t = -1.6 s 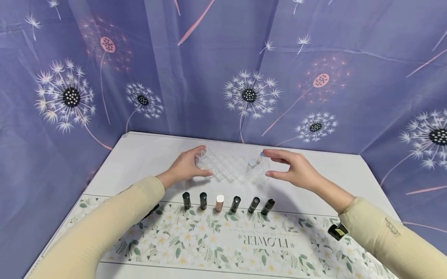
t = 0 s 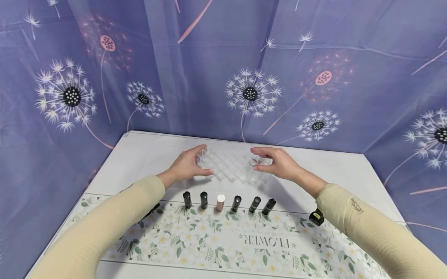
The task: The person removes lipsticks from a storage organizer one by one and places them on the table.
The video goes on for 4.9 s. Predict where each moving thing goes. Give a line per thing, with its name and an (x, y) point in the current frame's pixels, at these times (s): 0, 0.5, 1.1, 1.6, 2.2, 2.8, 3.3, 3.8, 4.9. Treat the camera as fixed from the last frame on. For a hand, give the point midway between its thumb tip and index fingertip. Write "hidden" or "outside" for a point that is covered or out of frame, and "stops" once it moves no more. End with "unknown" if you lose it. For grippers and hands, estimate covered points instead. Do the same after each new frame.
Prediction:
silver-white lipstick: (252, 165) (252, 165) (252, 165) (252, 164) (254, 160) (262, 160) (276, 169) (285, 184) (288, 206)
right hand: (255, 160) (254, 161) (254, 162) (254, 161) (257, 155) (267, 153) (281, 163) (290, 179) (292, 202)

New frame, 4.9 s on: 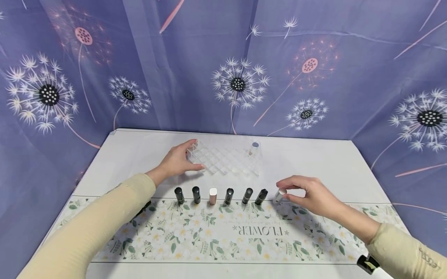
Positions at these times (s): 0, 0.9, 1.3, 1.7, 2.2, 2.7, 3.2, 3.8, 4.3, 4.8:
right hand: (283, 192) (284, 193) (283, 183) (281, 173) (273, 158) (264, 146) (260, 142) stops

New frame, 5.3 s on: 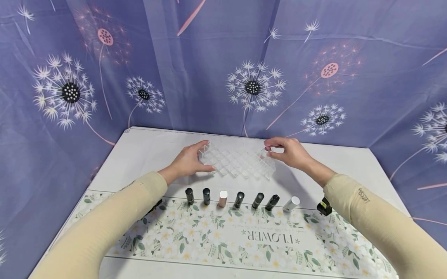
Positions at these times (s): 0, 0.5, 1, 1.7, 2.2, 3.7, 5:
pink lipstick with shiny cap: (265, 153) (265, 152) (268, 149) (276, 150) (290, 157) (309, 195) (309, 208)
right hand: (269, 149) (269, 149) (272, 143) (281, 143) (297, 150) (316, 190) (315, 205)

